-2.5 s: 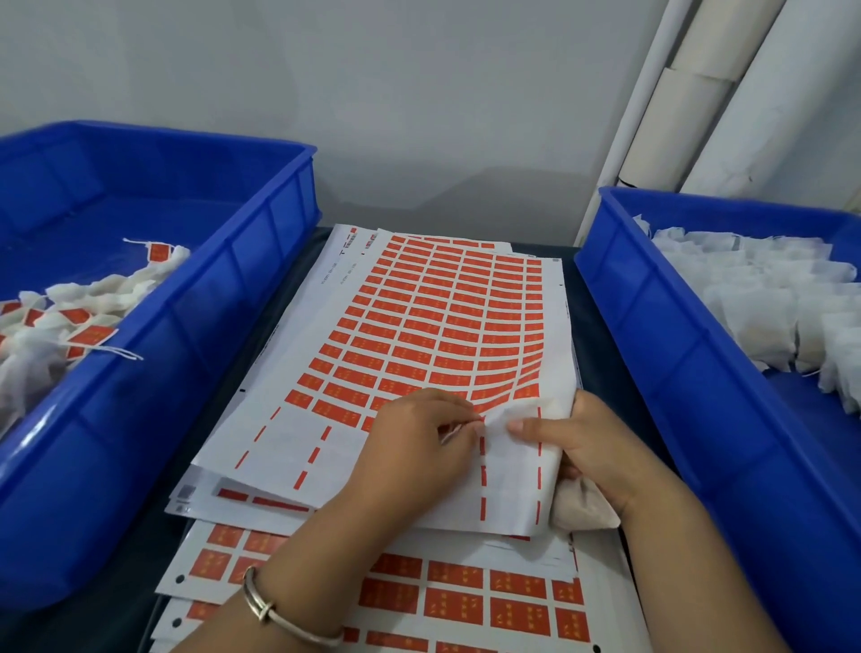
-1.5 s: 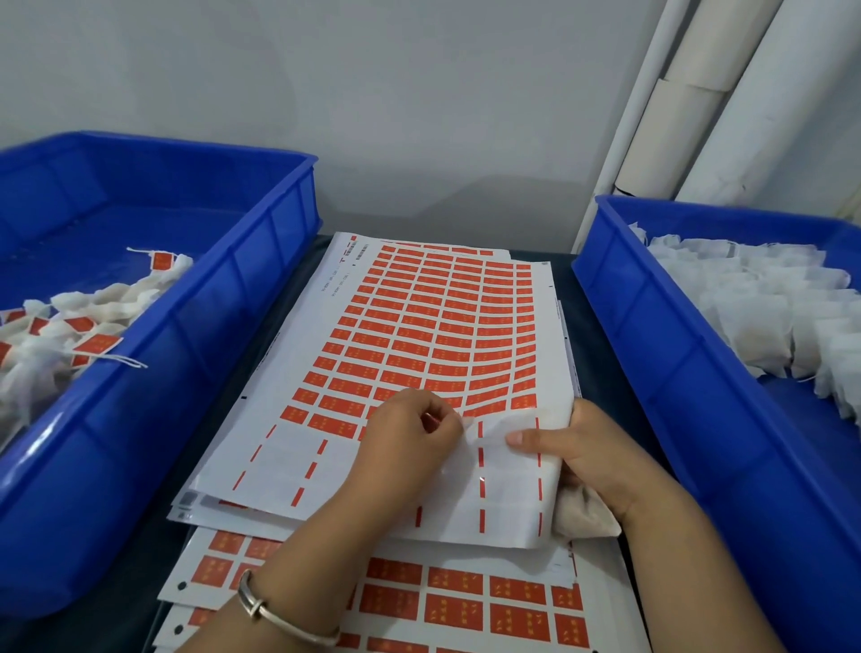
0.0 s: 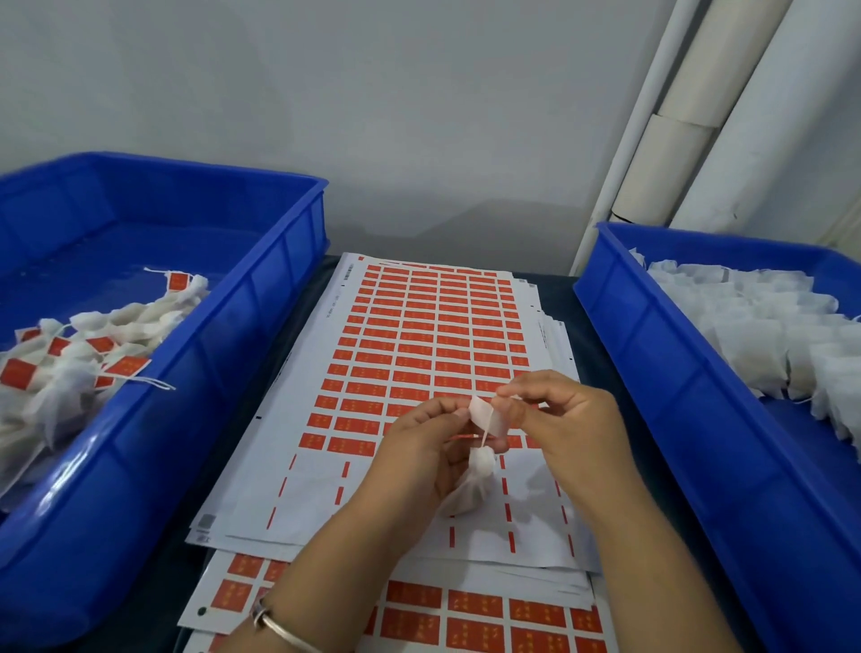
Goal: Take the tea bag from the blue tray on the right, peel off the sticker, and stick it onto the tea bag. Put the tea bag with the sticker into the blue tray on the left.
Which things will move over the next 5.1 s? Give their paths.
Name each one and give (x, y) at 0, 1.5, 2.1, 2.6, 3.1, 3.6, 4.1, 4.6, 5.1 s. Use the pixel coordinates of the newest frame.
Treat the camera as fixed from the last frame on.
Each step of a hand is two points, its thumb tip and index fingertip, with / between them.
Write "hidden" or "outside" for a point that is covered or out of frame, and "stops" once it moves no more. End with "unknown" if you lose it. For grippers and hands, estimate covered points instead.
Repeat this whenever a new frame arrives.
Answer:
white tea bag: (471, 485) (478, 495) (472, 493) (475, 480) (142, 265) hidden hidden hidden hidden
white tea bag: hidden hidden hidden hidden hidden hidden hidden (760, 363) (829, 308)
red sticker: (486, 416) (508, 431) (487, 427) (330, 304) (152, 164) hidden hidden hidden hidden
left hand: (467, 411)/(486, 408) (510, 445)/(517, 417) (494, 437)/(498, 430) (496, 411)/(508, 418) (139, 166)/(141, 188) (445, 395)/(455, 364) (525, 509)/(504, 436) (524, 514)/(503, 441) (529, 504)/(506, 436)
right hand: (490, 397)/(496, 401) (512, 398)/(515, 392) (490, 421)/(504, 382) (493, 411)/(518, 370) (526, 410)/(525, 398) (711, 325)/(674, 298) (715, 377)/(753, 352) (737, 346)/(767, 367) (849, 274)/(847, 300)

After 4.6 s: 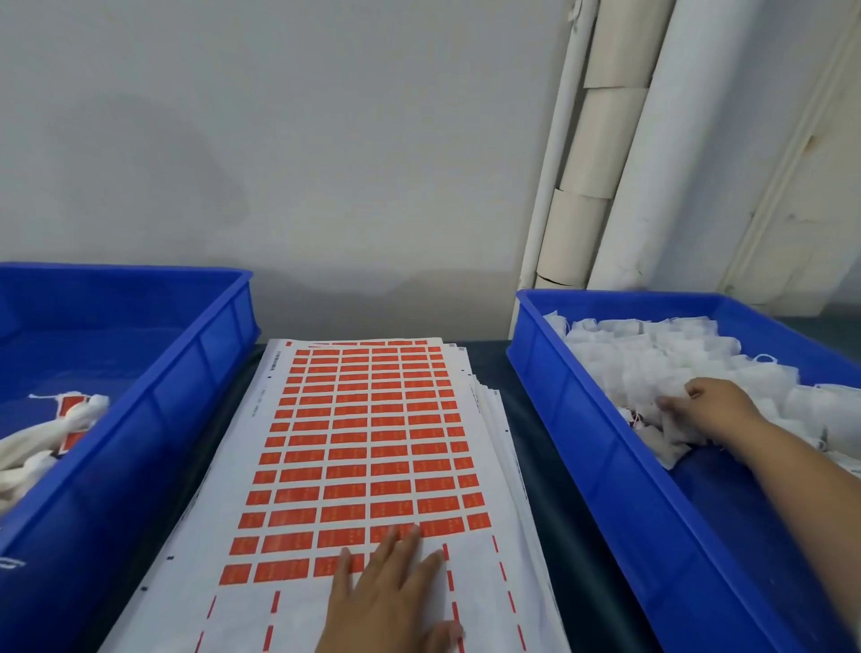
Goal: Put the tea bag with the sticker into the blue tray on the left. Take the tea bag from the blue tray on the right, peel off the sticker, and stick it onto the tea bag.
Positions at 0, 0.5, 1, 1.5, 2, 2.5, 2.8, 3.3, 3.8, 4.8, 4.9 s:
white tea bag: (679, 415) (717, 366) (412, 528) (427, 587) (406, 571) (394, 587) outside (385, 613) (442, 560) (400, 579) (400, 578)
left hand: (465, 626)/(442, 536) (468, 614)/(443, 531) (441, 541)/(407, 484) (448, 562)/(453, 573) (431, 569)/(436, 528) (419, 566)/(431, 578) (407, 547)/(426, 557) (310, 480)/(327, 490) (367, 618)/(378, 608) (379, 517)/(394, 531) (374, 515)/(389, 537)
right hand: (657, 400)/(686, 418) (726, 334)/(729, 358) (410, 486)/(390, 476) (414, 544)/(400, 552) (410, 481)/(399, 485) (395, 467)/(386, 474) (364, 509)/(350, 528) (361, 605)/(349, 616) (402, 566)/(397, 537) (359, 589)/(368, 558) (371, 573)/(366, 547)

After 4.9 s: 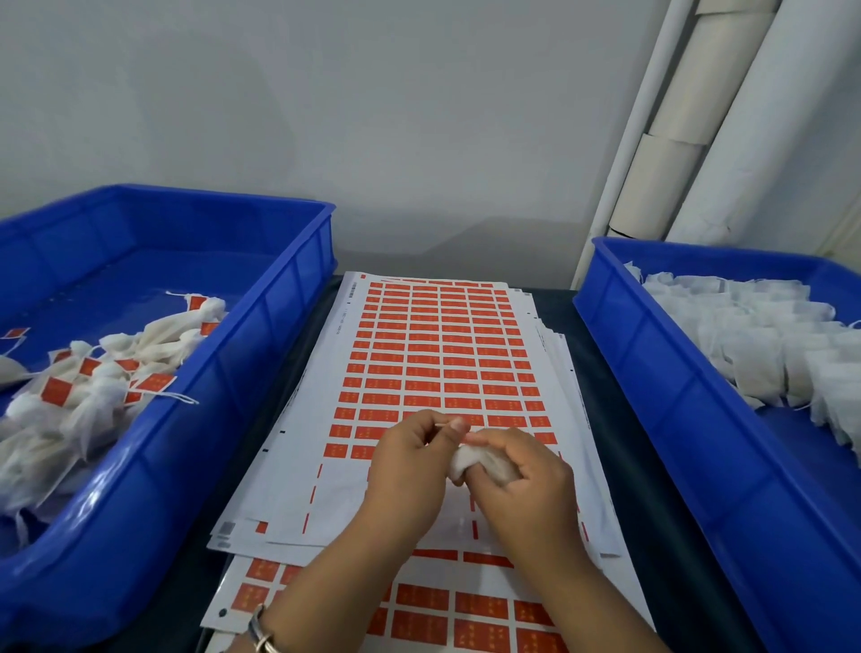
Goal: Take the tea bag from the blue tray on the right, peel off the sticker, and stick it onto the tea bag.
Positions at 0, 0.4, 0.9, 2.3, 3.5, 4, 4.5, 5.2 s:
white tea bag: (483, 464) (476, 452) (508, 477) (503, 456) hidden hidden hidden hidden
left hand: (461, 412)/(475, 431) (454, 418)/(451, 405) (468, 444)/(494, 440) (488, 456)/(492, 454) (482, 474)/(445, 415) (450, 476)/(458, 428) (477, 467)/(470, 451) (458, 471)/(460, 454)
right hand: (456, 459)/(455, 435) (460, 443)/(456, 446) (484, 446)/(459, 441) (487, 447)/(473, 438) (476, 462)/(475, 425) (470, 471)/(466, 437) (475, 467)/(466, 447) (474, 471)/(467, 448)

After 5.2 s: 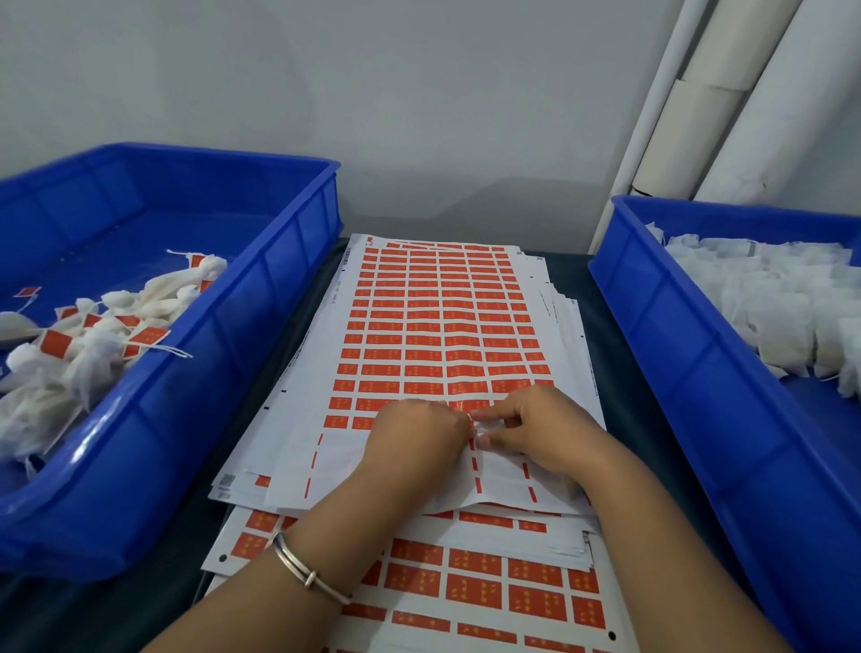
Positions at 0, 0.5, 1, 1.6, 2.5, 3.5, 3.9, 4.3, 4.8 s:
white tea bag: hidden hidden hidden hidden (507, 452) (466, 441) (434, 428) (439, 446) (439, 448)
red sticker: hidden hidden hidden (435, 419) (398, 370) (412, 351) (442, 364) (461, 372) (460, 384)
left hand: (459, 433)/(461, 416) (457, 408)/(456, 392) (444, 392)/(447, 388) (452, 408)/(449, 398) (387, 351)/(395, 357) (396, 354)/(401, 357) (427, 362)/(443, 370) (439, 370)/(448, 384) (435, 376)/(443, 386)
right hand: (475, 433)/(470, 411) (472, 404)/(493, 386) (455, 436)/(461, 388) (456, 445)/(461, 394) (492, 411)/(475, 366) (452, 384)/(447, 387) (449, 384)/(435, 349) (457, 345)/(454, 319) (466, 346)/(468, 338)

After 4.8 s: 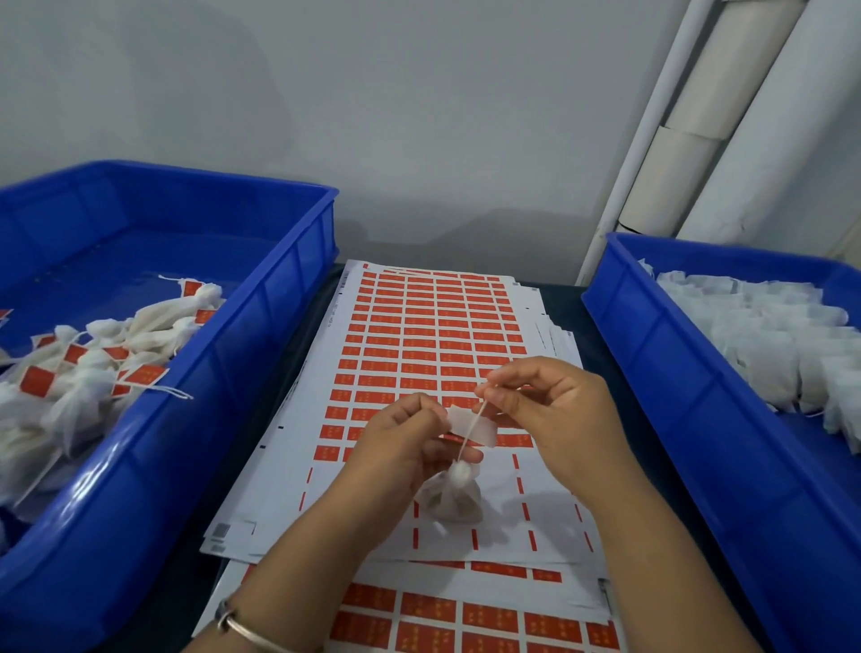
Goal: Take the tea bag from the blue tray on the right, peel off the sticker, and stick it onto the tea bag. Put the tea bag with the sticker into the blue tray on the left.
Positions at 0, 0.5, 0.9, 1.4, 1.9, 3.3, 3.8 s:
white tea bag: (453, 495) (453, 496) (451, 505) (448, 505) (393, 435) hidden hidden
red sticker: (472, 425) (482, 433) (480, 439) (479, 441) (396, 354) hidden hidden
left hand: (446, 416)/(456, 428) (453, 408)/(483, 432) (474, 433)/(484, 442) (471, 427)/(488, 435) (395, 340)/(401, 345) (538, 482)/(528, 447) (540, 478)/(529, 441)
right hand: (480, 387)/(485, 380) (486, 384)/(489, 380) (478, 389)/(481, 385) (468, 397)/(474, 383) (465, 395)/(469, 357) (717, 393)/(726, 397) (784, 369)/(785, 377)

